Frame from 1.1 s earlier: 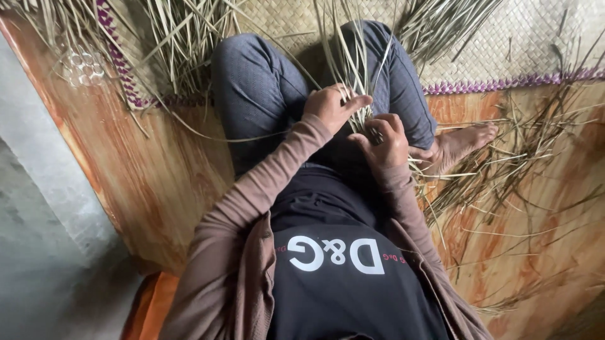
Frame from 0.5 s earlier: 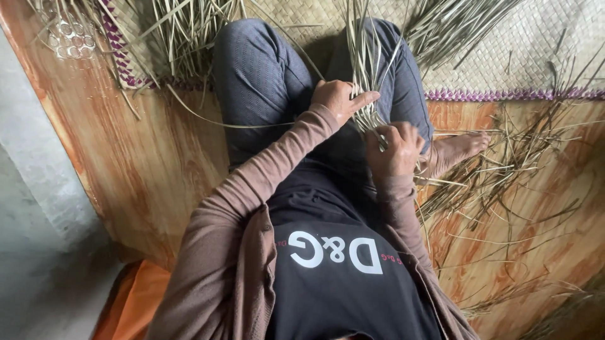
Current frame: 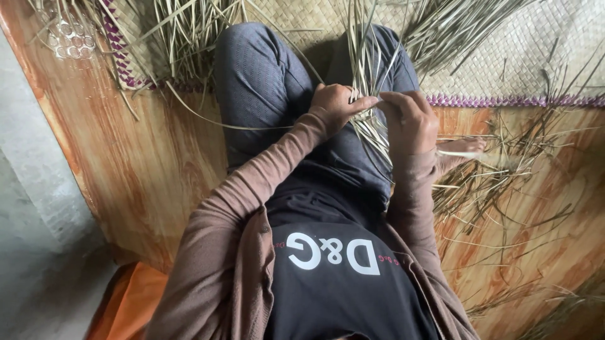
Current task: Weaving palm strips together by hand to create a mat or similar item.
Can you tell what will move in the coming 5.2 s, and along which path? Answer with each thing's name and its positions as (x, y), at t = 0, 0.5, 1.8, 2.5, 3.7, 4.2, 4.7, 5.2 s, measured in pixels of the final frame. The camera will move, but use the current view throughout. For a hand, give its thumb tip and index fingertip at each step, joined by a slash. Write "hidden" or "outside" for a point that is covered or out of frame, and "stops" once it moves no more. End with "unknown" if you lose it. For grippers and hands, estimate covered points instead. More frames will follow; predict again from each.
partly woven bunch of palm strips: (365, 115) (364, 115) (359, 122) (360, 120) (363, 116) (360, 118) (356, 121) (349, 123)
left hand: (381, 102)/(354, 110) (378, 100)/(355, 106) (377, 105)/(351, 113) (373, 104)/(354, 111) (375, 94)/(354, 114) (374, 105)/(353, 111) (308, 25)/(307, 31) (352, 125)/(342, 119)
right hand: (376, 101)/(382, 95) (383, 140)/(385, 140) (373, 132)/(373, 123) (370, 109)/(374, 105) (375, 172)/(376, 169) (354, 141)/(362, 133) (358, 139)/(361, 141) (350, 139)/(352, 133)

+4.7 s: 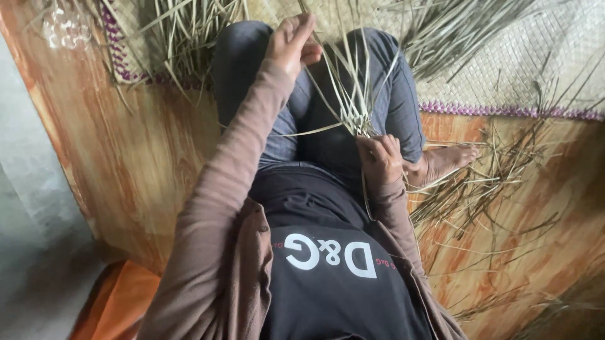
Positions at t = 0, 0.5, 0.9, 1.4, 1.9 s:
partly woven bunch of palm strips: (358, 123) (351, 125) (351, 126) (350, 124) (348, 132)
left hand: (314, 26)/(313, 31) (353, 126)/(343, 121) (357, 128)/(349, 122) (356, 124)/(347, 120) (356, 121)/(346, 119)
right hand: (359, 141)/(363, 143) (352, 140)/(354, 135) (353, 139)/(358, 137) (350, 139)/(355, 135) (378, 199)/(377, 199)

